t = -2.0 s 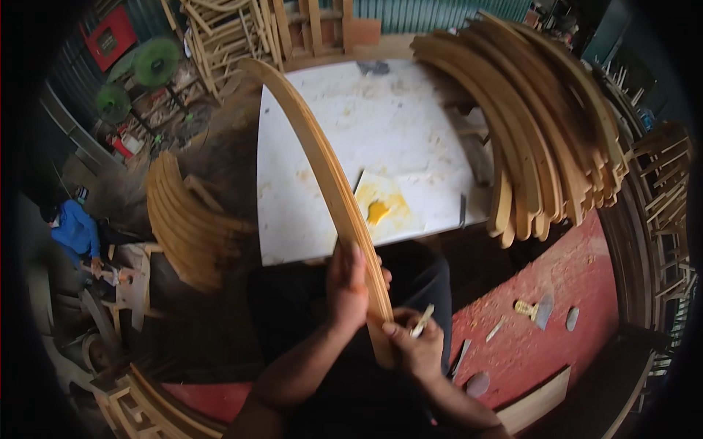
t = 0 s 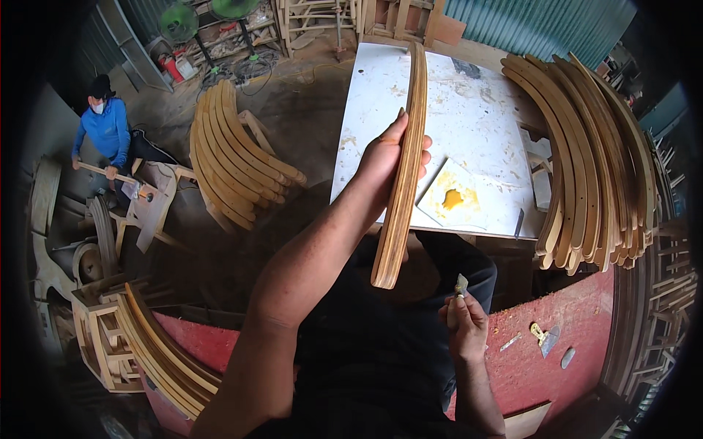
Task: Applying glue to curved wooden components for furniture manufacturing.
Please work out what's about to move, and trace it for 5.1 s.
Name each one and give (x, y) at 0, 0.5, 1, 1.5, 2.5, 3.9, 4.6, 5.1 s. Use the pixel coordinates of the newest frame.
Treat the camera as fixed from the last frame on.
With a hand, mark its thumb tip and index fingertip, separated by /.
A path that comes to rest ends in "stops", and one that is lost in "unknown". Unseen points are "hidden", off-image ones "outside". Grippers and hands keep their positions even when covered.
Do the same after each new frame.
curved wooden piece: (409, 165) (405, 172) (410, 176) (408, 175) (402, 177) (398, 185) (380, 224) (374, 227)
small white-handled glue spatula: (460, 291) (456, 289) (405, 270) (417, 292) (408, 300) (377, 307) (417, 296) (438, 271)
left hand: (400, 110)/(421, 133) (402, 118)/(421, 136) (408, 123)/(427, 146) (406, 113)/(424, 139) (401, 118)/(419, 142) (397, 135)/(414, 158) (352, 242)/(382, 245) (345, 253)/(372, 256)
right hand: (462, 299)/(454, 291) (459, 297)/(452, 288) (408, 285)/(400, 268) (438, 303)/(416, 294) (417, 307)/(410, 292) (394, 314)/(376, 306) (418, 308)/(415, 295) (439, 282)/(436, 268)

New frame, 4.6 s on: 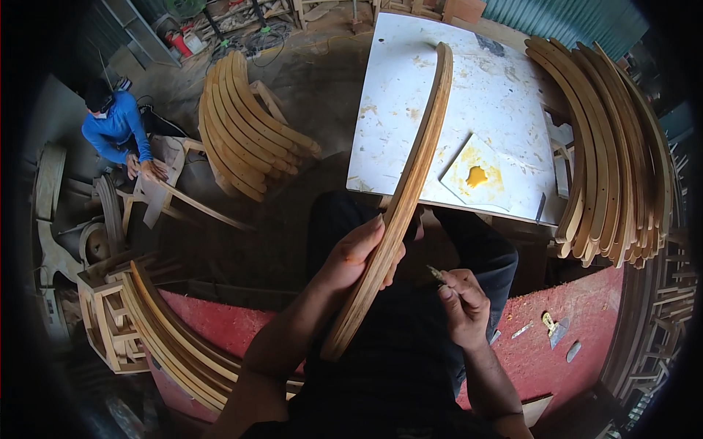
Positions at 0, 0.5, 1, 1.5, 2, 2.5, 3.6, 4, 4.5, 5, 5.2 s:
curved wooden piece: (406, 198) (400, 201) (384, 196) (381, 186) (387, 191) (421, 203) (419, 209) (417, 207) (412, 207) (390, 207) (388, 211)
small white-handled glue spatula: (442, 279) (462, 253) (479, 210) (480, 195) (475, 206) (436, 250) (435, 235) (434, 250) (419, 271) (376, 311) (408, 298)
left hand: (376, 217)/(407, 221) (367, 229)/(395, 233) (342, 240)/(377, 231) (334, 237)/(370, 228) (348, 218)/(385, 212) (395, 210)/(417, 231) (395, 211)/(422, 231) (392, 210)/(420, 234) (389, 210)/(418, 229) (349, 240)/(383, 256) (336, 242)/(367, 256)
right hand: (442, 292)/(439, 277) (462, 264)/(460, 248) (479, 219)/(479, 209) (482, 202)/(479, 193) (477, 211)/(474, 207) (442, 268)/(434, 247) (443, 255)/(436, 237) (435, 274)/(430, 253) (429, 281)/(419, 270) (399, 313)/(386, 305) (415, 311)/(403, 297)

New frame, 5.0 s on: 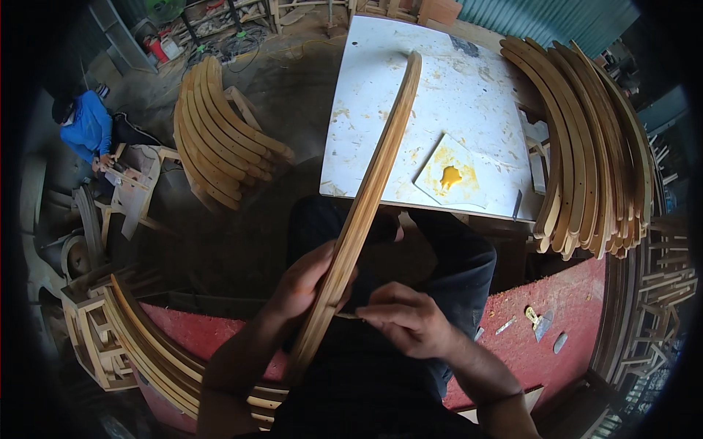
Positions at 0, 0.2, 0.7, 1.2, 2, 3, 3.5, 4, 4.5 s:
curved wooden piece: (362, 211) (361, 215) (355, 239) (363, 247) (366, 250) (369, 251) (375, 251) (382, 249) (381, 248)
small white-handled glue spatula: (354, 316) (386, 301) (413, 281) (397, 267) (375, 257) (383, 250) (399, 267) (400, 257) (392, 276)
left hand: (323, 246)/(358, 260) (311, 248)/(343, 260) (314, 285)/(344, 297) (316, 304)/(333, 324) (313, 310)/(331, 322) (320, 311)/(327, 330) (325, 315)/(337, 317) (333, 317)/(336, 316) (333, 317)/(338, 317)
right hand: (378, 316)/(363, 309) (394, 314)/(381, 301) (422, 290)/(411, 278) (405, 274)/(393, 262) (377, 275)/(371, 258) (391, 261)/(383, 250) (410, 273)/(399, 263) (407, 255)/(398, 250) (398, 274)/(387, 268)

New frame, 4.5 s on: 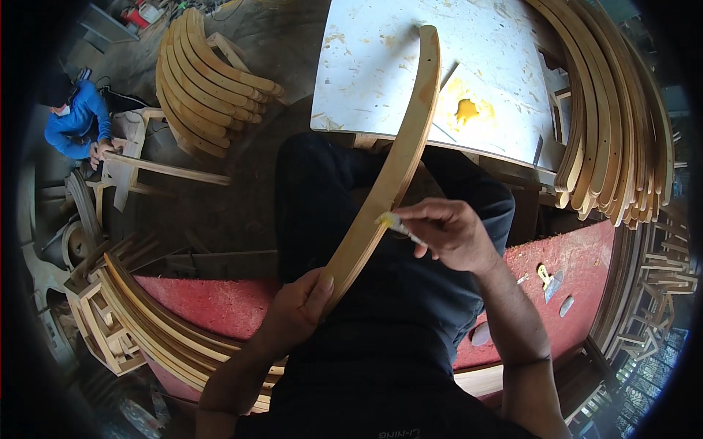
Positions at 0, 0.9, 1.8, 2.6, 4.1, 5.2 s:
curved wooden piece: (386, 192) (377, 193) (383, 193) (371, 197) (360, 207) (359, 200)
small white-handled glue spatula: (400, 227) (393, 216) (406, 195) (395, 225) (370, 228) (396, 189)
left hand: (329, 279)/(336, 276) (319, 279)/(333, 289) (326, 279)/(338, 280) (311, 277)/(327, 293) (308, 260)/(338, 269) (297, 276)/(325, 285)
right hand: (408, 225)/(394, 217) (396, 231)/(391, 213) (427, 204)/(413, 188) (400, 237)/(392, 221) (388, 239)/(378, 223) (409, 207)/(396, 186)

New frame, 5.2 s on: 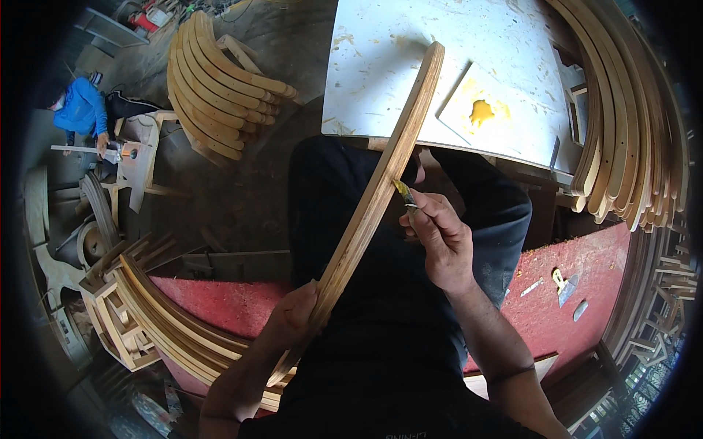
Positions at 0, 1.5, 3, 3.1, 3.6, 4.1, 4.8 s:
curved wooden piece: (371, 206) (372, 204) (455, 171) (455, 176) (474, 207) (461, 194) (457, 185)
small white-handled glue spatula: (408, 198) (413, 175) (451, 203) (449, 217) (456, 274) (522, 214) (492, 208)
left hand: (309, 283)/(337, 290) (313, 283)/(334, 297) (304, 248)/(338, 263) (311, 227)/(351, 244) (502, 128)/(507, 152) (488, 115)/(494, 151) (479, 105)/(490, 151)
right hand: (421, 216)/(408, 194) (431, 191)/(419, 176) (464, 199)/(450, 182) (459, 215)/(444, 196) (471, 272)/(457, 263) (525, 231)/(514, 211) (483, 222)/(495, 209)

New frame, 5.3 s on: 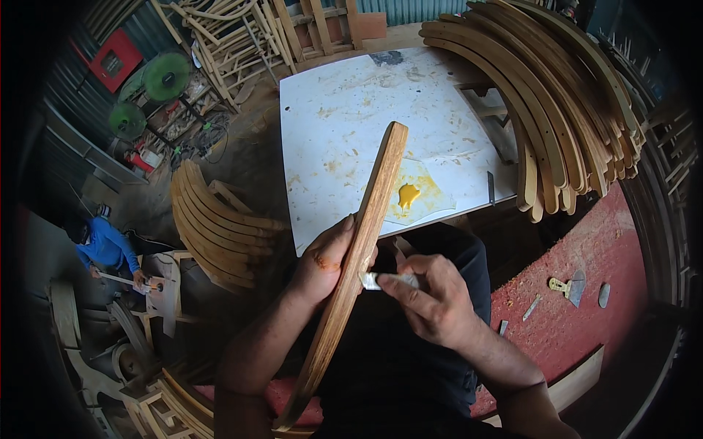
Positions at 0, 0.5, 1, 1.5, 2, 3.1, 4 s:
curved wooden piece: (354, 270) (358, 261) (413, 240) (384, 181) (326, 195) (316, 221) (312, 242)
small white-handled glue spatula: (387, 282) (401, 265) (558, 180) (610, 277) (458, 267) (419, 207) (394, 287)
left hand: (344, 215)/(372, 243) (344, 217)/(372, 248) (415, 227)/(428, 197) (431, 213)/(455, 170) (324, 211)/(354, 212) (312, 279)/(334, 277) (310, 280)/(332, 288)
right hand: (403, 287)/(387, 278) (415, 281)/(405, 264) (562, 182)/(541, 167) (594, 307)/(590, 257) (445, 286)/(444, 256) (422, 214)/(417, 208) (400, 283)/(389, 280)

